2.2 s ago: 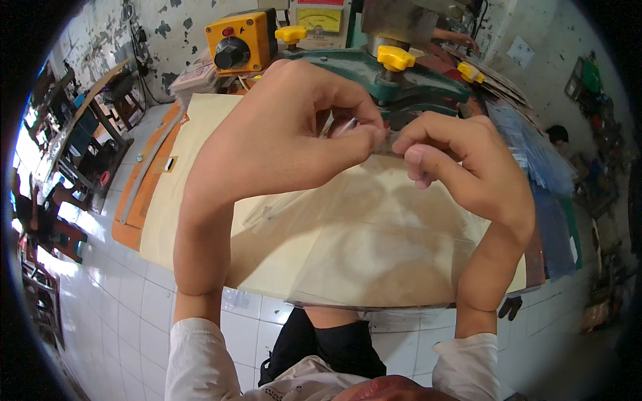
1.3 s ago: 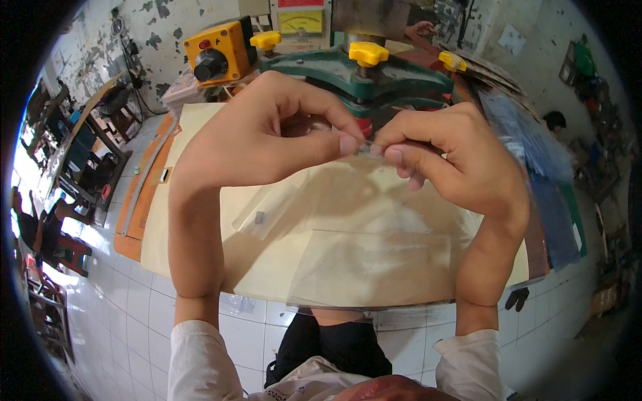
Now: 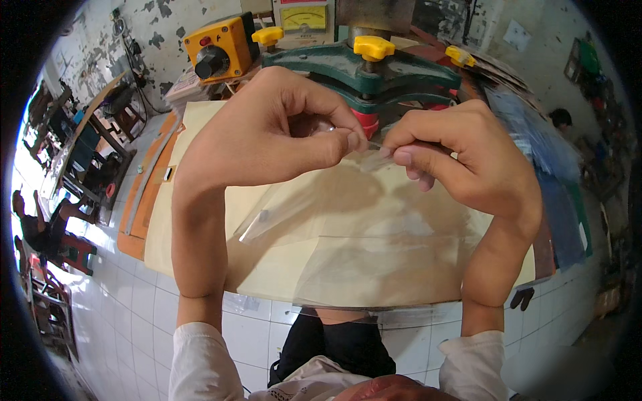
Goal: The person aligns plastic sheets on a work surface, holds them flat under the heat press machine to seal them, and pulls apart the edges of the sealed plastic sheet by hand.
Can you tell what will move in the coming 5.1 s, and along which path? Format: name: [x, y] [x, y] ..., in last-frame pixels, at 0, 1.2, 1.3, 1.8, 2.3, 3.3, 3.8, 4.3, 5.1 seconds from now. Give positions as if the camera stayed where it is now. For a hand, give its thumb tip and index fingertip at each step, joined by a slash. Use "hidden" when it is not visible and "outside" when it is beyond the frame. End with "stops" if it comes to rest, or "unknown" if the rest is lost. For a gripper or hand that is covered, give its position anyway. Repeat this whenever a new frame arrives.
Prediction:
clear plastic sleeve: [321, 185] [356, 181] [360, 176] [355, 178] [357, 183] [362, 184] [361, 188] [371, 190] [347, 189]
left hand: [348, 143]/[343, 146] [330, 119]/[301, 132] [327, 112]/[301, 125] [335, 127]/[326, 120] [362, 152]/[355, 134] [362, 127]/[359, 114] [376, 143]/[391, 132] [362, 145]/[392, 135] [354, 134]/[330, 131]
right hand: [408, 150]/[399, 152] [423, 143]/[417, 144] [429, 135]/[424, 137] [422, 128]/[413, 130] [405, 136]/[399, 133] [408, 135]/[405, 135] [407, 131]/[402, 132] [405, 135]/[399, 130] [410, 140]/[403, 140]

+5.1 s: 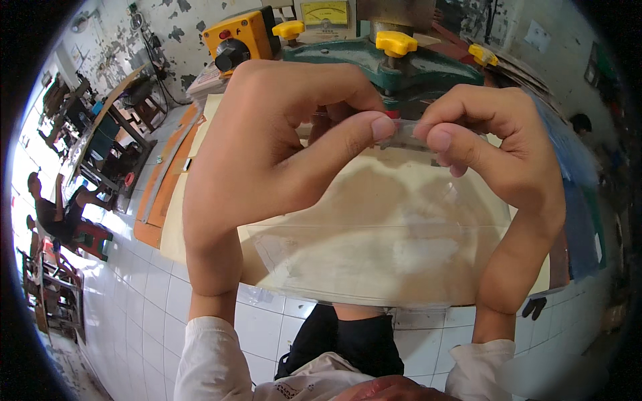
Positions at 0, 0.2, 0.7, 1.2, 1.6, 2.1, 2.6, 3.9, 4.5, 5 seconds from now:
clear plastic sleeve: [369, 185] [371, 179] [367, 181] [366, 184] [374, 173] [371, 181] [365, 172] stops
left hand: [377, 130]/[353, 126] [366, 117]/[346, 112] [371, 125]/[359, 111] [379, 131]/[368, 124] [373, 128]/[359, 120] [396, 141]/[385, 130] [374, 127]/[358, 125] [381, 137]/[363, 134] stops
right hand: [434, 138]/[427, 138] [442, 132]/[436, 132] [430, 130]/[430, 131] [426, 130]/[420, 125] [449, 129]/[442, 124] [426, 136]/[423, 132] [458, 124]/[446, 111] [484, 135]/[453, 93] [469, 120]/[449, 90] [473, 112]/[448, 99]

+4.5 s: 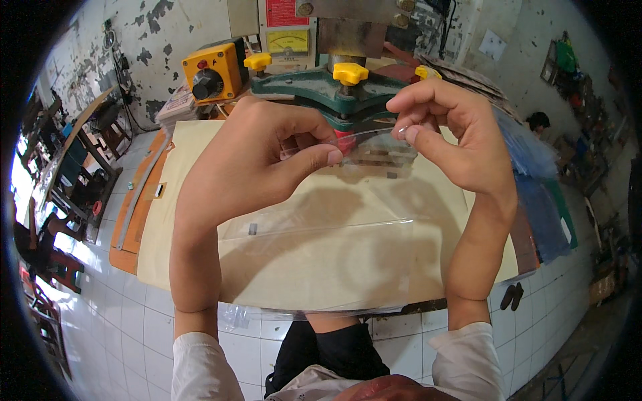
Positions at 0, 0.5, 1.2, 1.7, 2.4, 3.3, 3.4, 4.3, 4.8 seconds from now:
clear plastic sleeve: [326, 184] [326, 183] [338, 179] [335, 180] [338, 188] [344, 187] [344, 189] [337, 184] [336, 184]
left hand: [333, 153]/[321, 150] [334, 154]/[322, 150] [332, 140]/[321, 141] [333, 143]/[320, 144] [341, 153]/[331, 150] [343, 145]/[327, 147] stops
right hand: [411, 132]/[393, 110] [414, 126]/[392, 117] [399, 131]/[401, 134] [382, 156]/[372, 123] [384, 127]/[379, 119] [383, 140]/[382, 133] [377, 144]/[375, 137] [385, 139]/[373, 115] [397, 109]/[387, 90]

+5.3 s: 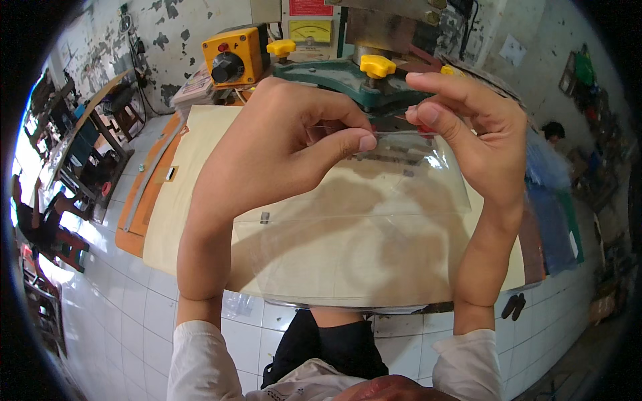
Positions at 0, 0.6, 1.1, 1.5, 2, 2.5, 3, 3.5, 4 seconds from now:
right hand: [422, 106]/[410, 76] [417, 115]/[408, 95] [390, 147]/[390, 134] [407, 138]/[406, 134] [407, 135]/[402, 129] [419, 131]/[419, 131] [403, 132]/[389, 112] [413, 135]/[388, 110] [416, 131]/[386, 107]

